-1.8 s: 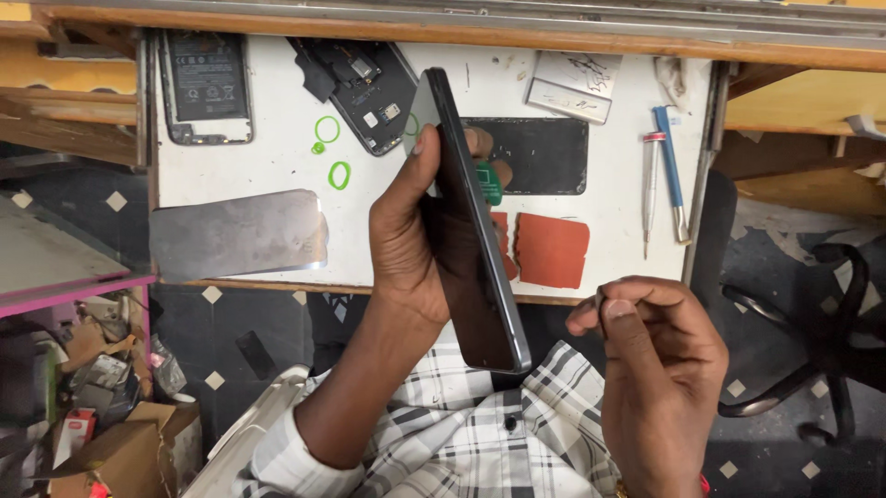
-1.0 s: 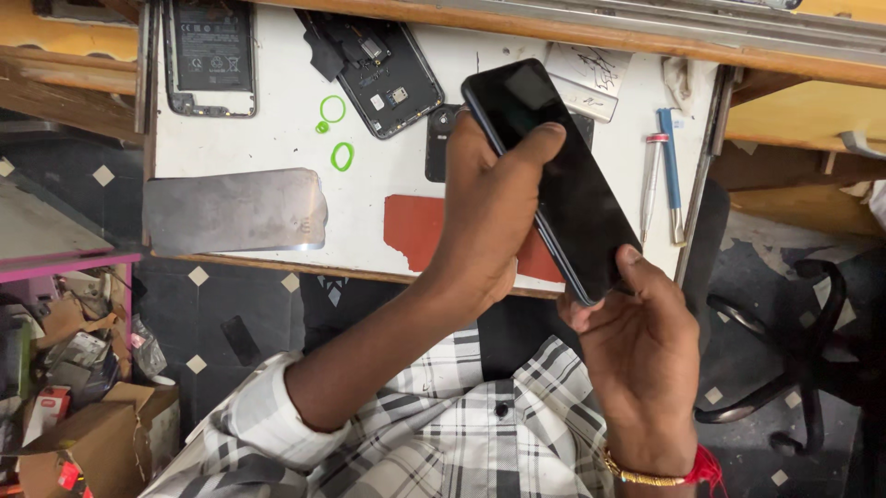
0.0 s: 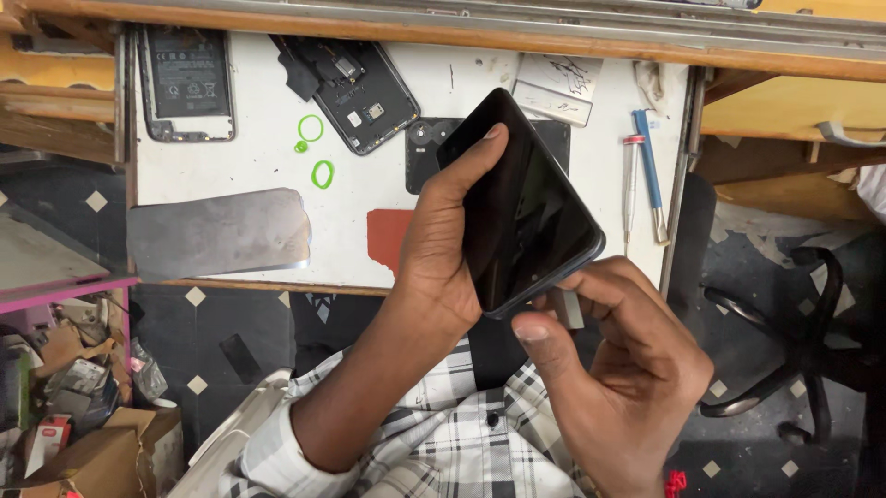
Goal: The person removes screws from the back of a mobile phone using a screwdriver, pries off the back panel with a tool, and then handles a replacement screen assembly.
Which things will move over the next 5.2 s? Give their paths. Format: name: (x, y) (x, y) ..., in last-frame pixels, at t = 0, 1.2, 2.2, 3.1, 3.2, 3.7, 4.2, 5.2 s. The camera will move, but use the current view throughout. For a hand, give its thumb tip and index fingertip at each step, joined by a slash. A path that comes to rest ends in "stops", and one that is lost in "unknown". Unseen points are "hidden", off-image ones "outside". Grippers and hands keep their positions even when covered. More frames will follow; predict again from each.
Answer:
black smartphone with back cover removed: (523, 208) (481, 183) (446, 179) (481, 195) (484, 197) (481, 198) (424, 214) (422, 232)
small metal pry blade: (569, 307) (583, 298) (563, 280) (587, 281) (589, 277) (592, 268) (589, 237) (571, 236)
left hand: (498, 133)/(518, 151) (506, 225)/(489, 166) (511, 231)/(494, 198) (473, 183)/(495, 172) (473, 179)/(511, 174) (469, 178)/(498, 172) (467, 216)/(462, 180) (474, 229)/(463, 192)
right hand: (517, 316)/(559, 269) (593, 309)/(603, 291) (568, 292)/(580, 290) (587, 297)/(590, 284) (586, 291)/(592, 281) (588, 279)/(602, 277) (583, 247)/(598, 244) (566, 240)/(566, 238)

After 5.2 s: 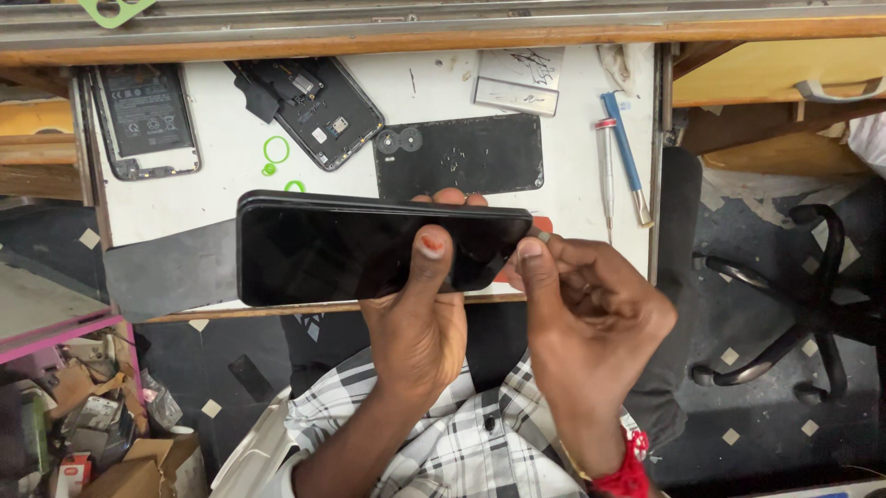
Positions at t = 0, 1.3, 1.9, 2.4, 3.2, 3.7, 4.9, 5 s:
black smartphone with back cover removed: (385, 249) (470, 223) (513, 318) (510, 326) (491, 361) (496, 372) stops
small metal pry blade: (539, 235) (624, 275) (597, 279) (572, 282) (549, 283) (542, 294) (549, 318) (590, 312)
left hand: (437, 240)/(424, 203) (325, 241)/(419, 187) (520, 311)/(516, 308) (536, 331)/(531, 311) (536, 330)/(525, 323) (542, 339)/(522, 336) (538, 351)/(523, 341) (536, 343)/(525, 330)
right hand: (533, 240)/(535, 237) (592, 264)/(608, 240) (597, 264)/(557, 258) (599, 286)/(600, 271) (576, 281)/(582, 267) (577, 295)/(569, 277) (560, 331)/(551, 303) (597, 313)/(587, 310)

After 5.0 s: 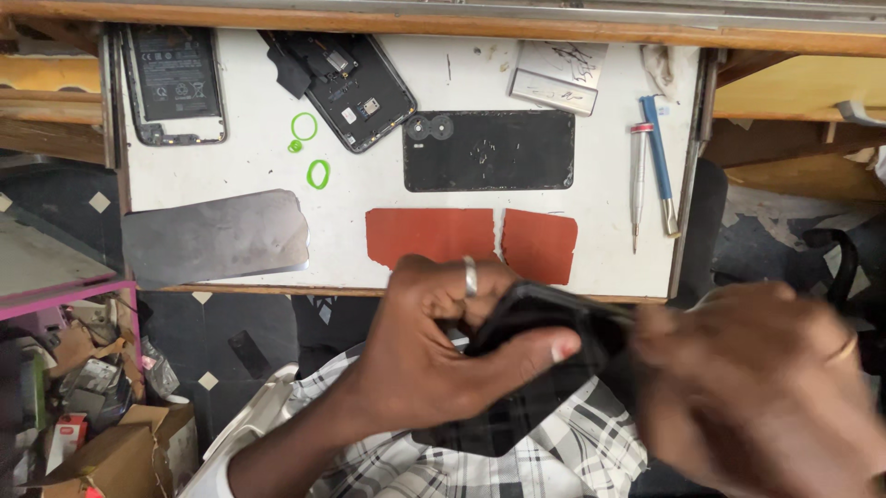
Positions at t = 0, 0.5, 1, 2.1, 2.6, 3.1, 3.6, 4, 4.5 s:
black smartphone with back cover removed: (523, 368) (513, 354) (499, 345) (509, 354) (509, 349) (508, 341) (496, 331) stops
small metal pry blade: (619, 317) (606, 303) hidden (580, 300) (583, 302) (583, 303) (579, 303) (576, 303) (592, 305)
left hand: (563, 343)/(551, 329) (545, 336)/(540, 314) (540, 336)/(509, 326) (533, 318)/(531, 292) (537, 317)/(536, 292) (544, 314)/(534, 301) (553, 330)/(532, 318) (551, 331)/(528, 312) (554, 332)/(535, 305)
right hand: (625, 318)/(616, 314) (634, 310)/(635, 280) (623, 295)/(604, 285) (585, 315)/(603, 306) (587, 316)/(607, 302) (584, 315)/(608, 303) (567, 327)/(585, 309) (580, 317)/(598, 314) (572, 339)/(595, 328)

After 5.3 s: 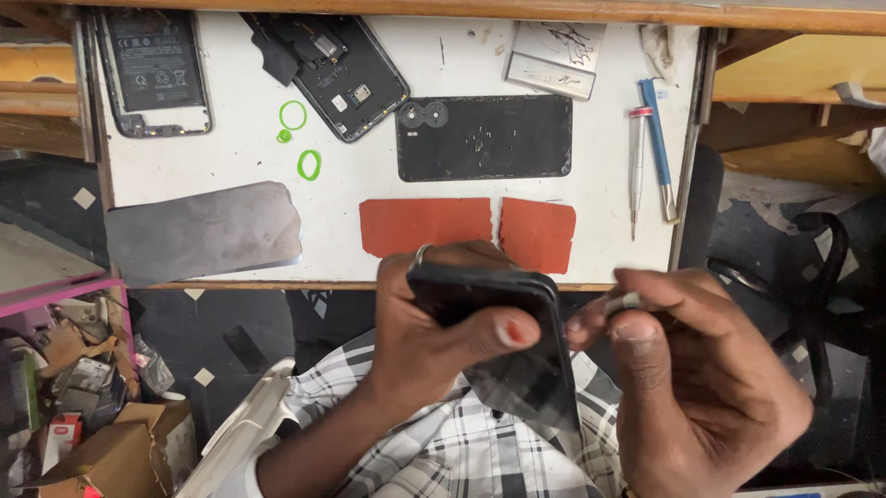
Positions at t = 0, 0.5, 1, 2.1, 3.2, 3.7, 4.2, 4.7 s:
black smartphone with back cover removed: (505, 353) (497, 288) (487, 276) (475, 277) (550, 209) (511, 224) (492, 222) (459, 228)
small metal pry blade: (623, 302) hidden hidden hidden hidden (687, 244) (659, 265) (651, 281)
left hand: (523, 326)/(522, 299) (460, 206)/(497, 172) (426, 196)/(505, 158) (389, 173)/(480, 145) (504, 166)/(507, 140) (512, 196)/(531, 185) (517, 223)/(499, 192) (521, 262)/(499, 220)
right hand: (628, 315)/(630, 285) (484, 392)/(517, 325) (469, 342)/(487, 302) (463, 397)/(484, 336) (643, 276)/(624, 292) (679, 252)/(687, 230) (653, 274)/(677, 238) (651, 292)/(669, 289)

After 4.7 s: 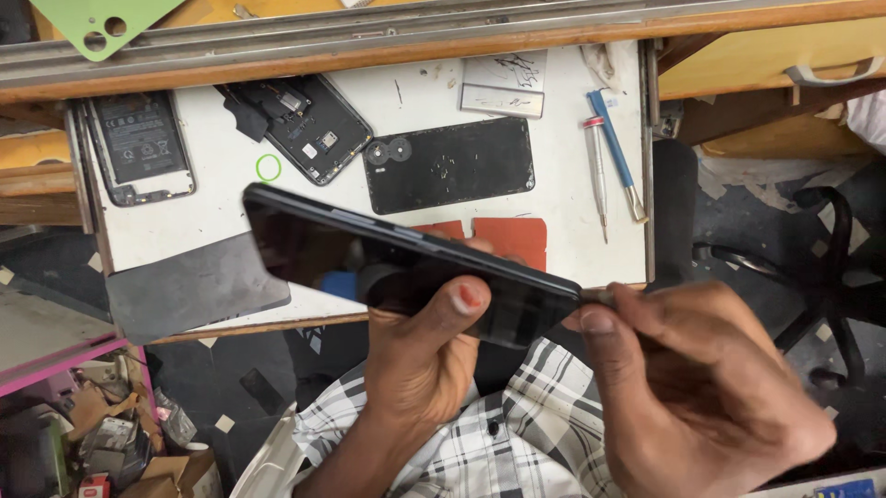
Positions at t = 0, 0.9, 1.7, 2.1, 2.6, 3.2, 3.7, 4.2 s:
black smartphone with back cover removed: (413, 266) (436, 251) (475, 247) (485, 252) (479, 248) (479, 262) (499, 280) (464, 347)
small metal pry blade: (597, 296) hidden hidden hidden hidden hidden hidden (627, 269)
left hand: (474, 291)/(451, 253) (411, 255)/(456, 229) (383, 178)/(504, 159) (392, 176)/(523, 170) (386, 169)/(525, 170) (373, 189)/(548, 195) (393, 208)/(553, 208) (381, 241)/(517, 324)
right hand: (599, 307)/(614, 302) (524, 376)/(549, 299) (483, 384)/(489, 346) (488, 385)/(493, 346) (526, 370)/(527, 324) (538, 381)/(564, 340) (551, 354)/(572, 361) (622, 273)/(612, 256)

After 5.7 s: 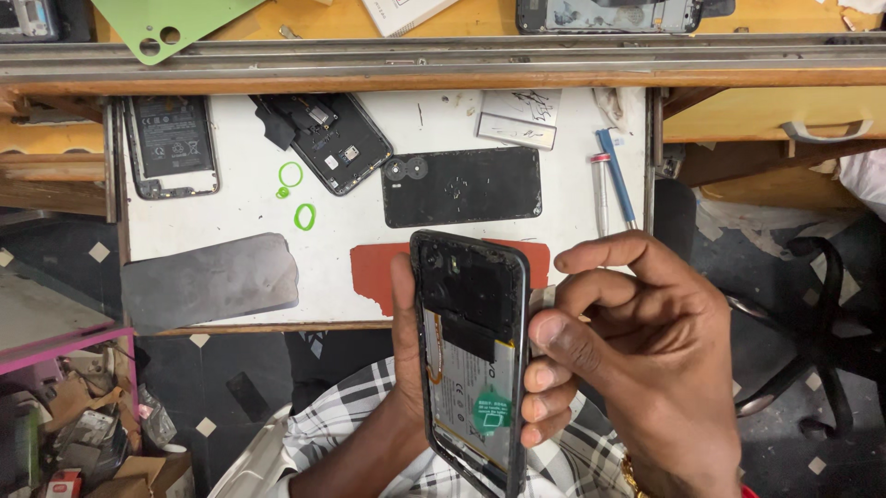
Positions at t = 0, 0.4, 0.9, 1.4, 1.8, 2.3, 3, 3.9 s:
black smartphone with back cover removed: (471, 362) (479, 361) (489, 354) (483, 372) (490, 376) (498, 402) (499, 397) (501, 404)
small metal pry blade: (543, 297) (544, 290) (565, 284) (569, 294) (574, 299) (567, 332) (567, 320) (544, 323)
left hand: (387, 265)/(533, 315) (398, 260)/(559, 293) (390, 269)/(545, 291) (395, 275)/(543, 324) (395, 298)/(545, 339) (426, 369)/(544, 394) (432, 333)/(546, 385) (453, 335)/(556, 393)
right hand: (544, 315)/(556, 275) (547, 300)/(542, 299) (564, 306)/(557, 284) (576, 310)/(576, 284) (589, 312)/(579, 282) (592, 333)/(575, 319) (584, 337)/(573, 318) (566, 312)/(544, 304)

